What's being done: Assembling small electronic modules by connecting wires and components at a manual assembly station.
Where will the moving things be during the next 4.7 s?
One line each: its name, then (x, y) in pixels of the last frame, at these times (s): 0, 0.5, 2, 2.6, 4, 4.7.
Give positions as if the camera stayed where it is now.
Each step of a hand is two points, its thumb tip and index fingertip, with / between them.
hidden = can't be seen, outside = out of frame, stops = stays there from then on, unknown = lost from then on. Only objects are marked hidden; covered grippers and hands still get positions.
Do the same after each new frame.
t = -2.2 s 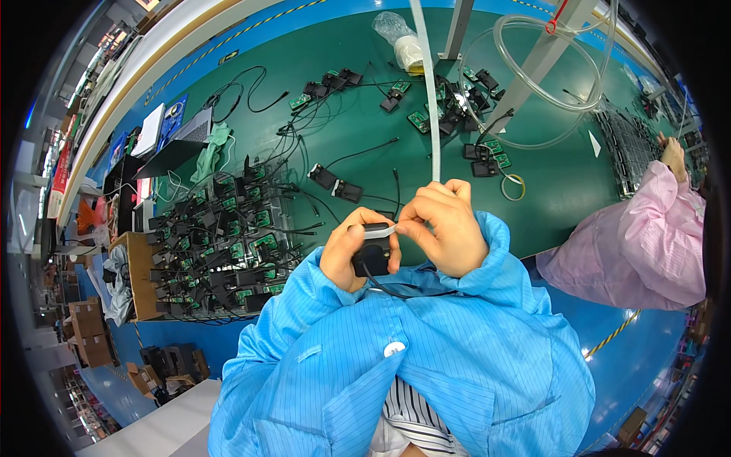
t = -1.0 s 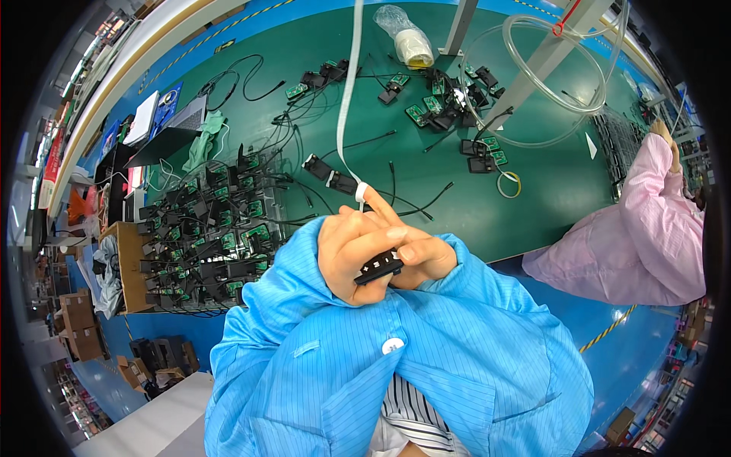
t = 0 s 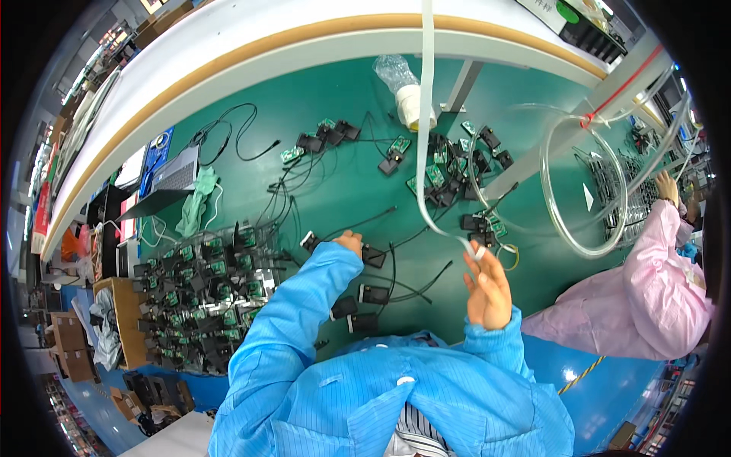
white tape strip: (424, 137) (405, 135) (390, 305) (411, 255) (414, 255) (403, 258)
black display module with cable: (393, 158) hidden (382, 347) (382, 336) (368, 349) (364, 352)
left hand: (360, 248)/(358, 236) (391, 157)/(373, 150) (371, 355)/(371, 355) (385, 354)/(385, 336) (383, 375)/(381, 347) (379, 373)/(375, 350)
right hand: (479, 279)/(480, 248) (482, 274)/(478, 266) (385, 388)/(421, 416) (384, 380)/(415, 373) (402, 377)/(394, 338) (393, 368)/(391, 348)

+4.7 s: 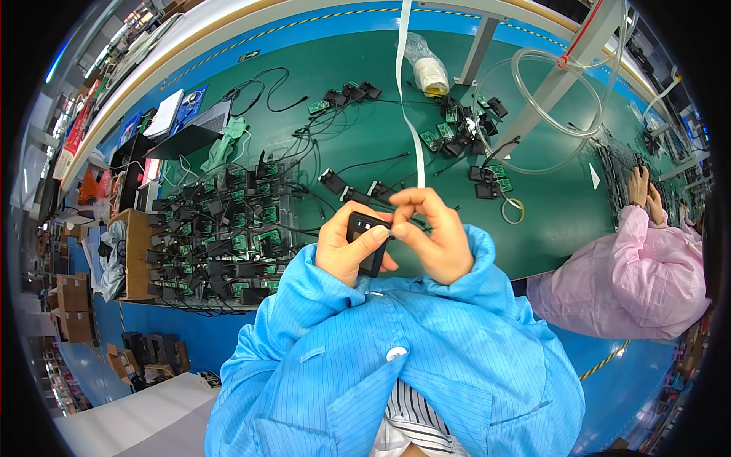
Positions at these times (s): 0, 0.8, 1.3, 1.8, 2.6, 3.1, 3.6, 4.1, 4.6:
white tape strip: (407, 114) (415, 111) (426, 117) (414, 118) (392, 118) (456, 89) (484, 43) (556, 81) (449, 41)
black display module with cable: (368, 242) (390, 257) (385, 245) (378, 248) (397, 266) (367, 214) (351, 152) (393, 174) (393, 174)
black display module with cable: (327, 103) (327, 103) (327, 103) (327, 103) (327, 103) (327, 103) (327, 103) (323, 102) (300, 78)
left hand: (380, 232)/(379, 215) (387, 236)/(407, 228) (373, 233)/(393, 228) (373, 240)/(389, 234) (409, 266)/(410, 211) (370, 215)/(380, 197) (339, 148)/(340, 149) (325, 91)/(319, 87) (287, 88)/(288, 82)
right hand: (395, 231)/(394, 204) (392, 239)/(391, 231) (409, 236)/(412, 233) (408, 240)/(405, 242) (418, 259)/(393, 185) (422, 209)/(445, 158) (436, 200)/(457, 155) (429, 189)/(439, 149) (436, 193)/(438, 163)

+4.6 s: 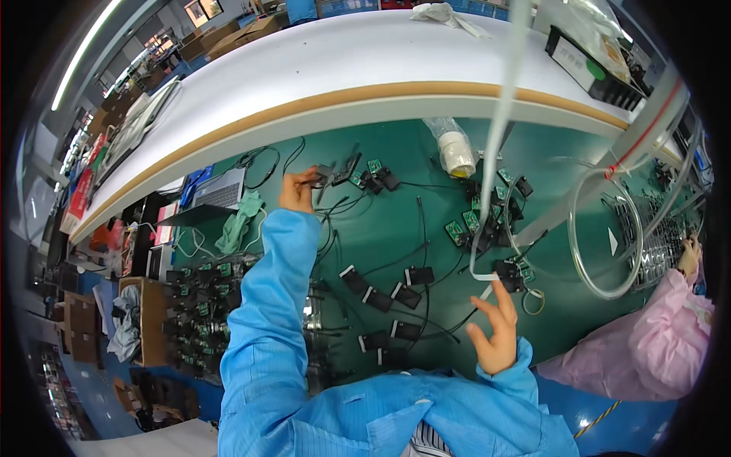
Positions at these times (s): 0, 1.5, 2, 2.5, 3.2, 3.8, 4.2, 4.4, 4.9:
white tape strip: (495, 149) (423, 226) (486, 244) (492, 272) (472, 274) (476, 303) (477, 280) (478, 273) (471, 298)
black display module with cable: (323, 176) (406, 349) (412, 382) (419, 393) (422, 404) (412, 428) (416, 408) (416, 400) (406, 404)
left hand: (309, 183)/(310, 176) (379, 309)/(386, 296) (406, 368)/(400, 340) (400, 373)/(399, 348) (412, 383)/(412, 376) (401, 385)/(405, 383) (415, 382)/(414, 362) (422, 380)/(417, 360) (415, 385)/(414, 363)
right hand: (468, 332)/(473, 301) (412, 359)/(439, 310) (419, 391)/(452, 335) (420, 385)/(460, 379) (425, 412)/(475, 367) (412, 417)/(428, 430) (410, 406)/(440, 386) (410, 395)/(433, 374) (453, 385)/(468, 379)

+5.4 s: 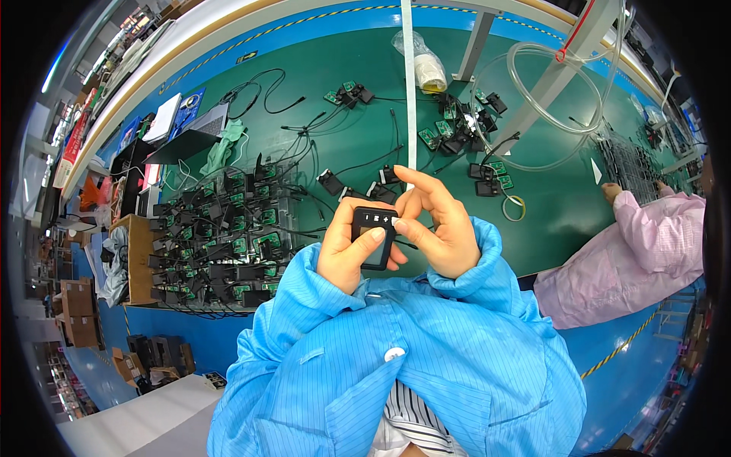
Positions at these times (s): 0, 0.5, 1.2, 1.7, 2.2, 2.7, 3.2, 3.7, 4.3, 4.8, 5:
white tape strip: (411, 103) (437, 105) (417, 103) (422, 109) (400, 115) (443, 108) (381, 116) (434, 90) (342, 126) (433, 77) (449, 44)
black display module with cable: (372, 236) (367, 236) (372, 259) (381, 238) (379, 227) (376, 235) (372, 244) (359, 237) (387, 268) (331, 165) (338, 160)
left hand: (382, 233)/(382, 208) (380, 224)/(377, 214) (370, 232)/(396, 232) (374, 214)/(389, 210) (374, 213)/(378, 210) (376, 219)/(387, 219) (370, 232)/(381, 230) (363, 242)/(368, 211) (401, 266)/(419, 235) (320, 155)/(325, 150) (328, 162)/(328, 158)
right hand: (398, 223)/(395, 183) (398, 233)/(396, 209) (387, 243)/(381, 234) (396, 216)/(387, 197) (453, 179)/(433, 166) (404, 233)/(410, 232) (400, 234)/(403, 236) (407, 219)/(447, 152) (399, 249)/(370, 195) (445, 194)/(462, 153) (435, 193)/(449, 150)

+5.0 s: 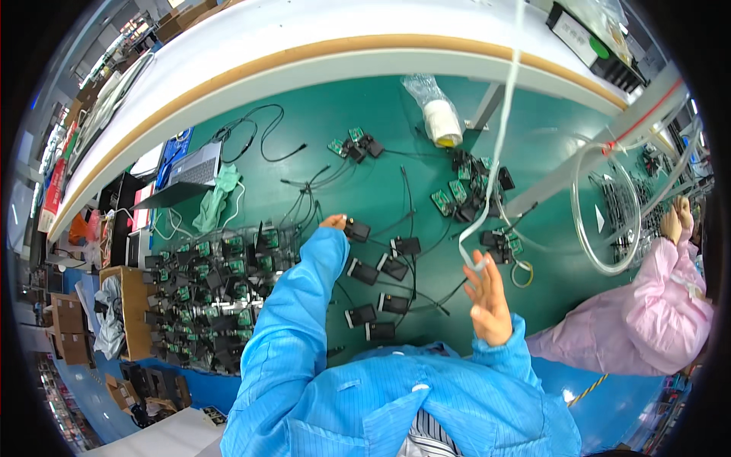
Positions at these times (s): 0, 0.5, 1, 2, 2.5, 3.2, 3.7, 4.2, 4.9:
white tape strip: (503, 131) (524, 183) (486, 157) (448, 223) (455, 225) (498, 267) (492, 273) (495, 257) (477, 260)
black display module with cable: (356, 230) (384, 243) stops
black display module with cable: (348, 149) (361, 159) (327, 168) (425, 359) (422, 377) (435, 394) (425, 395) (433, 395) (428, 385)
left hand: (344, 225)/(343, 219) (345, 132)/(340, 130) (336, 180)/(334, 157) (399, 327)/(416, 317) (404, 376)/(391, 392) (415, 364)/(422, 361) (414, 358)/(414, 357) (422, 358)/(424, 356) (426, 360)/(430, 335)
right hand: (469, 313)/(485, 255) (466, 310)/(467, 263) (487, 297)/(508, 241) (428, 365)/(465, 292) (425, 374)/(474, 299) (426, 387)/(476, 384) (424, 383)/(439, 410) (421, 386)/(451, 398) (418, 394)/(465, 373)

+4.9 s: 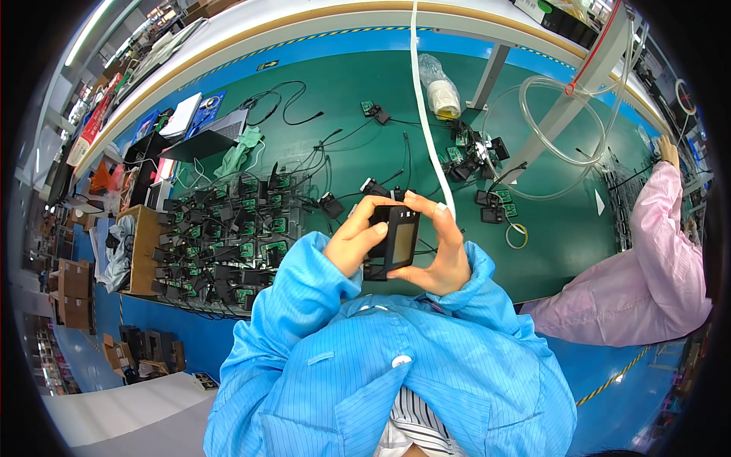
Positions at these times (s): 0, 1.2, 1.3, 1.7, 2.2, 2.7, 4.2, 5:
white tape strip: (421, 114) (411, 116) (394, 115) (416, 122) (434, 127) (426, 129) (428, 137) (413, 132)
black display module with cable: (392, 240) (381, 243) (382, 244) (382, 249) (379, 252) (391, 263) (378, 258) (359, 258)
left hand: (395, 235)/(399, 209) (391, 241)/(390, 217) (392, 243)/(391, 218) (393, 244)/(391, 223) (383, 236)/(389, 233) (386, 243)/(402, 236) (375, 240)/(390, 240) (364, 254)/(382, 236)
right hand: (388, 277)/(424, 216) (411, 238)/(406, 195) (409, 238)/(407, 190) (403, 241)/(408, 195) (401, 245)/(398, 230) (399, 248)/(396, 235) (404, 249)/(406, 247) (441, 213)/(442, 199)

